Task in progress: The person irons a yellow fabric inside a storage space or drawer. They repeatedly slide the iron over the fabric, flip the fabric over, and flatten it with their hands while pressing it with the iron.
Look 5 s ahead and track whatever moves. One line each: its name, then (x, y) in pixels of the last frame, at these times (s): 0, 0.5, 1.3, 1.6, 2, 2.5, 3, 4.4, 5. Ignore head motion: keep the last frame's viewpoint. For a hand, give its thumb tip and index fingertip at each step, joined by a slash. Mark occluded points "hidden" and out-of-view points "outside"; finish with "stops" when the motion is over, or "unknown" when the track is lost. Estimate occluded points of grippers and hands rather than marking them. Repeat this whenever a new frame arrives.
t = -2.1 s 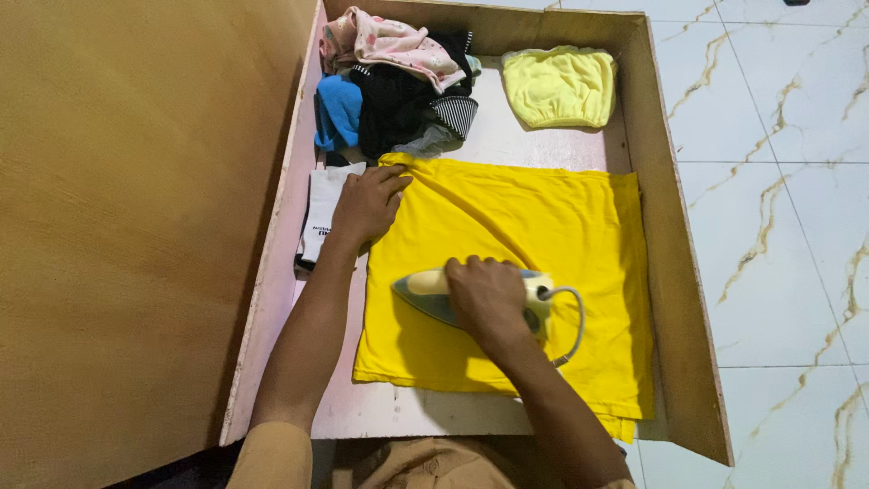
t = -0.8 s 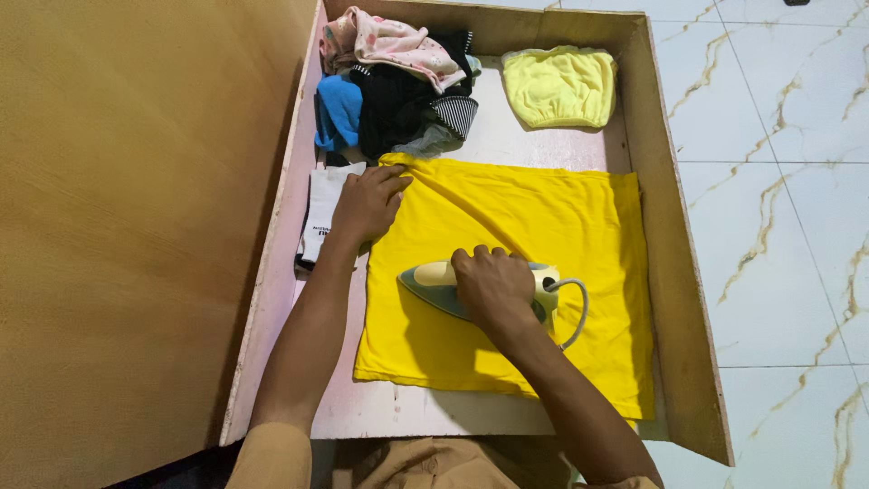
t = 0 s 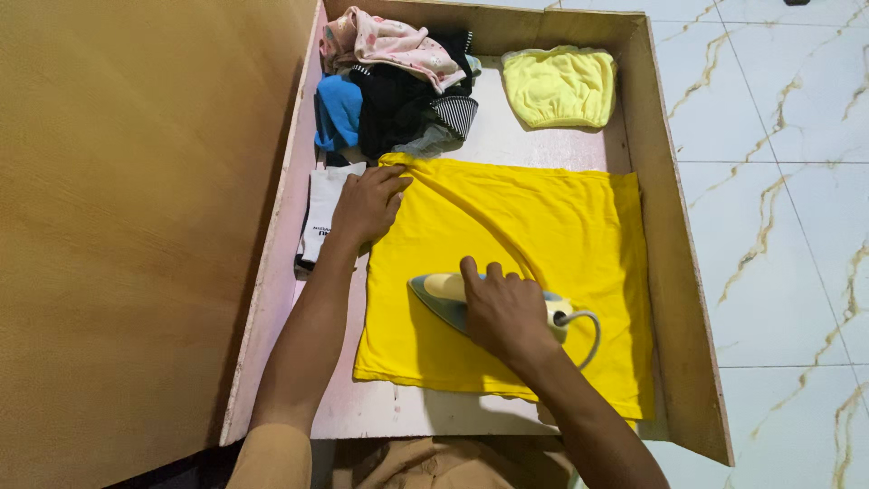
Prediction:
blue and cream clothes iron: (492, 306) (497, 295) (441, 360) (437, 362) (540, 285) (598, 272) (600, 234) (580, 241) (519, 234)
left hand: (399, 198)/(406, 180) (402, 198)/(408, 179) (402, 201)/(408, 180) (400, 201)/(409, 181) (391, 202)/(405, 182) (385, 200)/(404, 182) (468, 251)/(460, 196) (381, 183)/(377, 163) (397, 196)/(386, 172)
right hand: (478, 302)/(476, 276) (473, 280)/(494, 257) (406, 382)/(408, 346) (407, 391)/(405, 350) (530, 272)/(559, 257) (595, 243)/(624, 240) (597, 199)/(626, 193) (571, 212)/(596, 206) (503, 209)/(523, 196)

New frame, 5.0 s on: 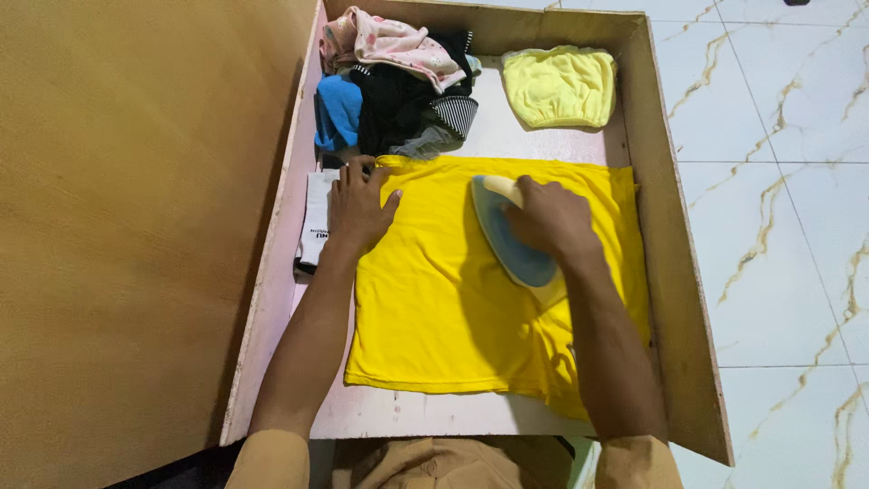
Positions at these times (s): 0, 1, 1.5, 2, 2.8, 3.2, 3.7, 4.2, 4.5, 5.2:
blue and cream clothes iron: (519, 235) (529, 240) (534, 245) (539, 262) (539, 253) (524, 241) (538, 247) (522, 239) (501, 224) (525, 243)
right hand: (503, 210)/(523, 197) (515, 212)/(538, 202) (521, 220)/(543, 208) (524, 240)/(545, 226) (524, 232)/(550, 218) (511, 221)/(534, 204) (521, 233)/(545, 211) (505, 224)/(528, 201) (487, 210)/(508, 189) (509, 232)/(531, 204)

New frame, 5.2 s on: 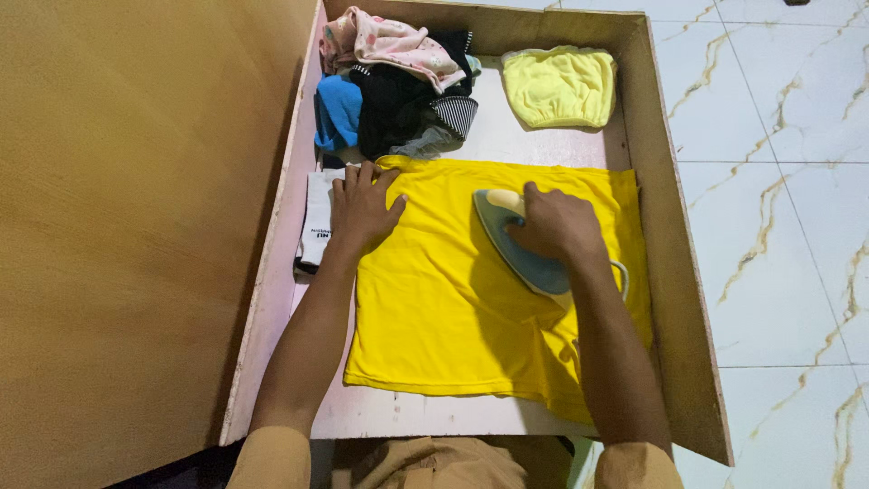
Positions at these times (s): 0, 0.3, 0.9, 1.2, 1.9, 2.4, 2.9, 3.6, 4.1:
blue and cream clothes iron: (525, 243) (494, 222) (545, 260) (519, 237) (539, 256) (494, 221) (545, 264) (497, 224) (508, 249)
right hand: (509, 231)/(532, 204) (479, 208)/(498, 183) (529, 247)/(556, 223) (503, 224)/(528, 200) (520, 240)/(548, 217) (481, 208)/(503, 184) (525, 248)/(554, 225) (480, 211)/(504, 187) (490, 237)/(508, 211)

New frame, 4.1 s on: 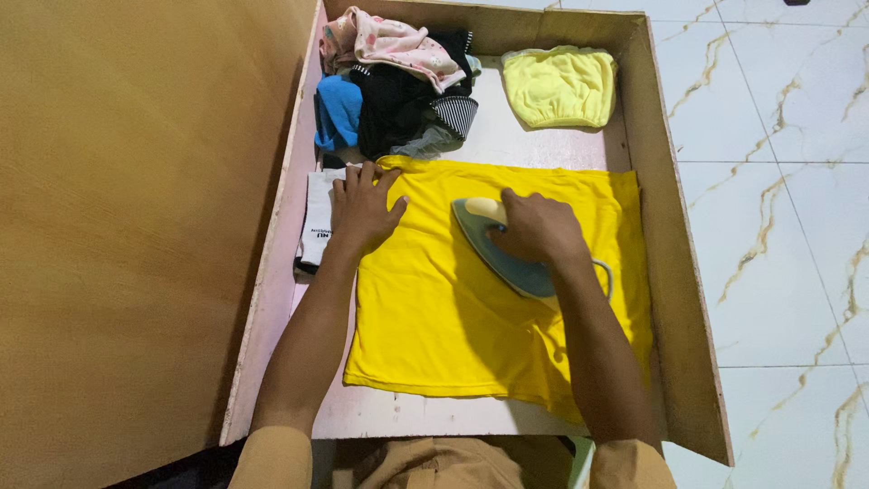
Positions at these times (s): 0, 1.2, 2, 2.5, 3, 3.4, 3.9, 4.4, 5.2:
blue and cream clothes iron: (509, 249) (628, 183) (646, 160) (642, 185) stops
bright yellow fabric: (497, 283) (494, 282) (446, 268) (416, 258) (404, 260) (374, 219) (378, 102) (444, 25) (439, 190)
left hand: (404, 202)/(395, 171) (381, 180)/(380, 164) (279, 130)/(293, 114) (222, 148)/(233, 132) (270, 140)/(282, 160) (221, 98)/(215, 95) (132, 31)/(123, 5) (191, 92)/(206, 59) (312, 274)/(311, 271)
right hand: (491, 237)/(509, 210) (637, 186)/(656, 167) (650, 175)/(674, 183) (636, 197)/(666, 198) (438, 226)/(451, 180) (469, 176)/(477, 161) unknown

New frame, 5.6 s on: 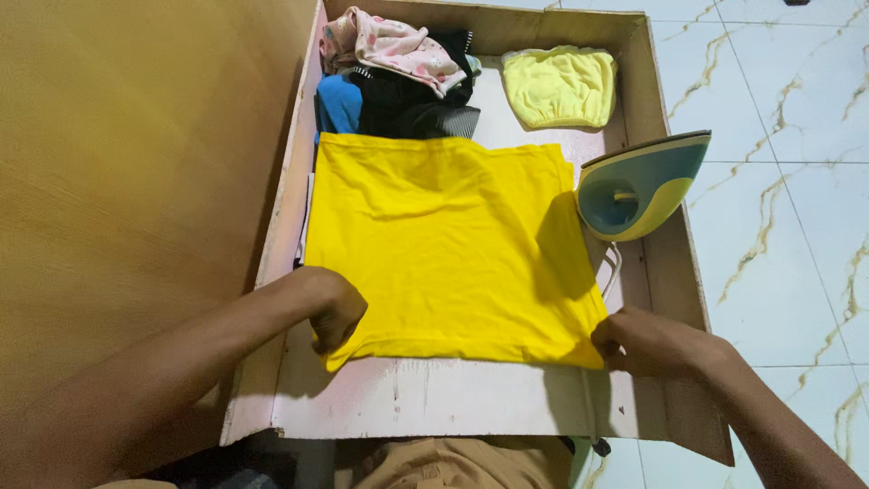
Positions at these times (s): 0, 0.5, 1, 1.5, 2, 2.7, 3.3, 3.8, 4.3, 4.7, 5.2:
blue and cream clothes iron: (638, 185) (638, 185) (643, 192) (650, 200) (651, 199) (778, 201) (803, 333) (783, 313) (575, 269) (580, 258) (590, 274)
bright yellow fabric: (452, 251) (454, 264) (451, 276) (477, 302) (480, 304) (494, 296) (500, 286) stops
left hand: (341, 353)/(331, 347) (468, 336)/(483, 321) (555, 435)/(589, 406) (585, 484)/(623, 449) (569, 256)/(561, 234) (630, 244)/(630, 202) (635, 371)/(641, 299) (545, 295)/(554, 249) (428, 221)/(412, 182) (471, 329)/(468, 298) (468, 397)/(474, 358)
right hand: (611, 366)/(614, 365) (610, 310)/(605, 289) (650, 325)/(652, 298) (646, 289)/(655, 260) (651, 218)/(642, 219) (818, 226)/(796, 238) (868, 300)/(843, 306) (829, 326)/(807, 332) (546, 247)/(569, 265) (556, 221)/(583, 241) (562, 240)/(589, 258)

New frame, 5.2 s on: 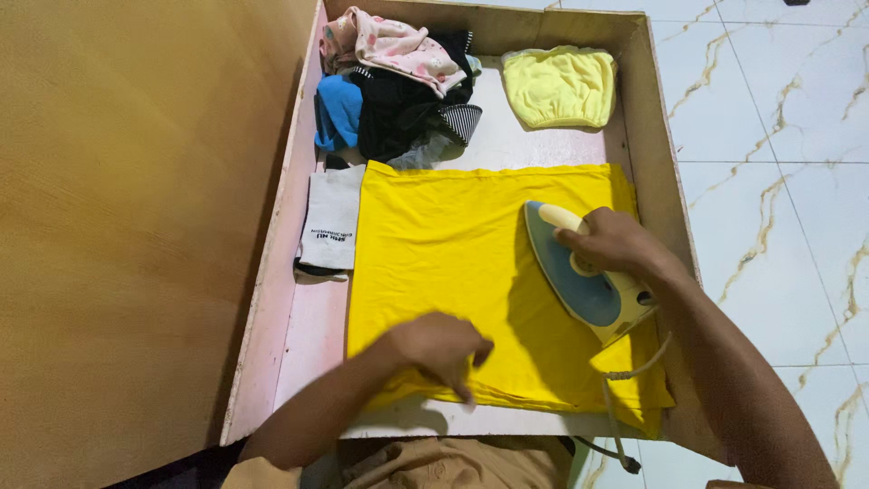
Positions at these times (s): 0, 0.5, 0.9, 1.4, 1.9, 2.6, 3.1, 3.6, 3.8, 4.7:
blue and cream clothes iron: (587, 272) (530, 253) (550, 254) (514, 237) (559, 240) (501, 205) (540, 223) (552, 226) stops
left hand: (466, 395)/(471, 356) (396, 204)/(393, 177) stops
right hand: (559, 237)/(586, 255) (501, 232)/(527, 225) (525, 234)/(548, 218) (475, 221)/(501, 207) (528, 191)/(551, 213) (472, 155)/(493, 172) (509, 177)/(531, 194) (525, 181)/(544, 197) (524, 184)/(545, 200) (520, 190)/(544, 209)

